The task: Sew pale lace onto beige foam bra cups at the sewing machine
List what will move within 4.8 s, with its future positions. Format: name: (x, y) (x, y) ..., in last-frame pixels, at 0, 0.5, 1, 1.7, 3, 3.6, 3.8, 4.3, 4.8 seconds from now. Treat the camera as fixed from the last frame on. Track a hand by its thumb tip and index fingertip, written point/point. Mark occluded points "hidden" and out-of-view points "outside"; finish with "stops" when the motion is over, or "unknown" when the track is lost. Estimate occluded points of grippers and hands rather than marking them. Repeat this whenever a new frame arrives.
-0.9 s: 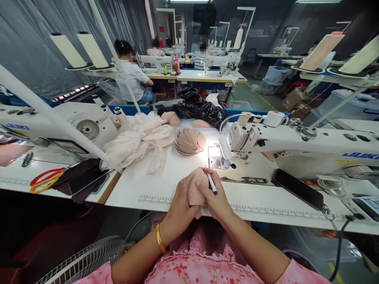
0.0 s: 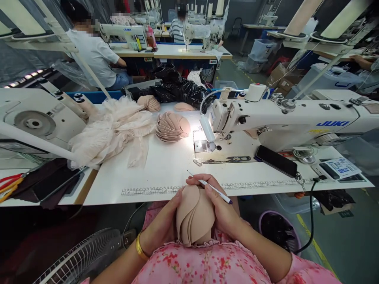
stack of beige foam bra cups: (195, 215) (195, 207) (193, 199) (193, 202) (194, 198) (199, 200) (198, 205) (188, 192) (184, 186)
white marking pen: (212, 189) (226, 177) (229, 187) (223, 186) (208, 194) (213, 173) (211, 182) (225, 186) (207, 207)
left hand: (184, 190)/(195, 183) (185, 184)/(194, 176) (179, 185)/(187, 176) (177, 180)/(191, 176) (181, 176)/(190, 172) (185, 180)/(201, 178) (185, 183)/(199, 181) (170, 176)/(185, 168) (165, 174)/(175, 164)
right hand: (205, 184)/(195, 180) (215, 171)/(209, 167) (214, 178)/(211, 171) (209, 180)/(208, 175) (195, 182)/(193, 180) (216, 169)/(205, 165) (205, 178)/(195, 173) (207, 182)/(207, 173) (197, 195)/(195, 196)

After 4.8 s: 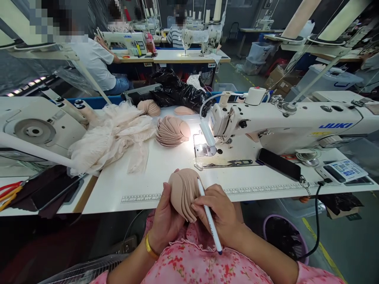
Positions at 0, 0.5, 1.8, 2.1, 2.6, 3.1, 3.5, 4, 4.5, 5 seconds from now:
stack of beige foam bra cups: (185, 193) (188, 198) (185, 204) stops
white marking pen: (210, 216) (221, 197) (230, 183) (228, 185) (226, 188) (223, 190) (222, 191) (222, 192) (219, 195) (218, 198)
left hand: (166, 180)/(176, 170) (165, 183)/(182, 171) (166, 195)/(178, 174) (165, 194)/(177, 177) (170, 196)/(181, 176) (171, 195)/(181, 176) (172, 195)/(181, 177) stops
right hand: (199, 202)/(198, 204) (203, 193)/(204, 179) (221, 178)/(215, 188) (218, 180)/(212, 189) (215, 183)/(210, 191) (213, 187)/(208, 194) (211, 187)/(206, 195) (209, 189)/(205, 197) (204, 194)/(199, 201) (202, 197)/(197, 203)

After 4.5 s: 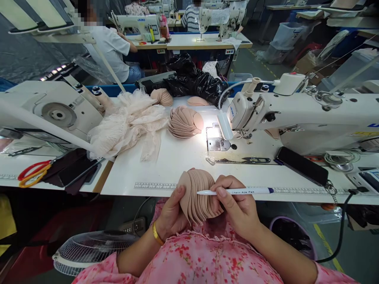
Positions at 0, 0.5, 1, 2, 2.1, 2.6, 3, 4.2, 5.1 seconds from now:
stack of beige foam bra cups: (200, 196) (199, 196) (199, 196) (198, 196) (198, 196) (200, 195) (202, 187) (187, 190) (191, 192)
white marking pen: (236, 191) (235, 194) (235, 195) (234, 199) (231, 201) (241, 197) (218, 183) (246, 172) (247, 174)
left hand: (185, 185)/(195, 171) (185, 184)/(195, 170) (186, 184)/(197, 174) (186, 184)/(199, 172) (187, 184)/(199, 172) (188, 185)/(194, 170) (201, 200)/(196, 157) (176, 194)/(182, 169) (177, 196)/(188, 171)
right hand: (219, 188)/(213, 194) (216, 191)/(210, 196) (218, 192)/(212, 197) (215, 196)/(208, 200) (213, 198)/(206, 201) (222, 192)/(214, 186) (202, 204)/(202, 176) (237, 167)/(231, 174) (239, 168)/(233, 180)

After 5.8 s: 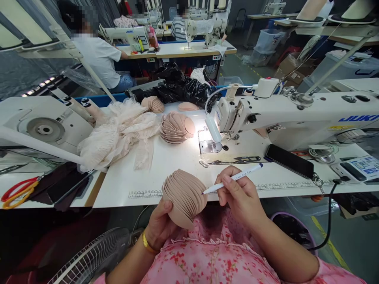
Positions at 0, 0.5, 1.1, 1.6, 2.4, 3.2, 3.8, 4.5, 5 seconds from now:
white marking pen: (233, 178) (229, 181) (222, 178) (226, 186) (227, 180) (226, 183) (221, 186) (220, 190) (218, 192)
left hand: (172, 201)/(181, 174) (172, 200)/(182, 173) (171, 200)/(182, 174) (173, 200)/(185, 177) (173, 199)/(181, 173) (174, 199)/(182, 176) (175, 197)/(184, 176) (177, 196)/(183, 175) (176, 195)/(185, 179)
right hand: (222, 175)/(219, 185) (219, 178)/(216, 187) (211, 176)/(210, 186) (207, 186)/(205, 195) (217, 177)/(214, 188) (214, 181)/(211, 192) (209, 186)/(207, 197) (207, 189)/(206, 200) (206, 192)/(205, 202)

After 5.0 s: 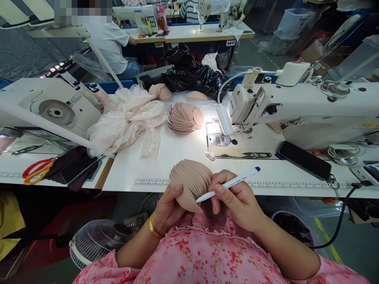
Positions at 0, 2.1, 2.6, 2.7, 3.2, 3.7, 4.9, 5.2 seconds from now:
stack of beige foam bra cups: (191, 185) (174, 94) stops
white marking pen: (229, 185) hidden hidden hidden (243, 171) (248, 153) stops
left hand: (182, 184)/(190, 170) (175, 91)/(170, 84) (171, 91)/(168, 88) (170, 92)/(167, 89) (183, 115)/(184, 99) (164, 131)/(167, 124) (161, 123)/(163, 128) (161, 127)/(160, 132)

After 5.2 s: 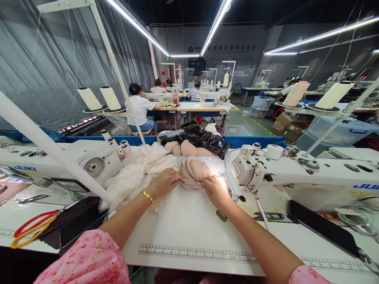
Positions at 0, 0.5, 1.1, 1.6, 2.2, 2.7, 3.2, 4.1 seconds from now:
beige foam bra cup: hidden hidden hidden hidden (176, 216) (182, 218) (179, 216) (177, 196)
left hand: (177, 180)/(176, 185) (166, 221)/(162, 218) (175, 165)/(184, 159) (176, 170)/(176, 176) (172, 213)/(164, 221) (176, 239)/(188, 206) (176, 225)/(181, 207) (176, 190)/(173, 192)
right hand: (204, 184)/(200, 187) (231, 222)/(238, 230) (194, 184)/(193, 180) (203, 188)/(202, 192) (240, 224)/(244, 232) (204, 251)/(203, 237) (196, 217)/(191, 216) (222, 208)/(219, 210)

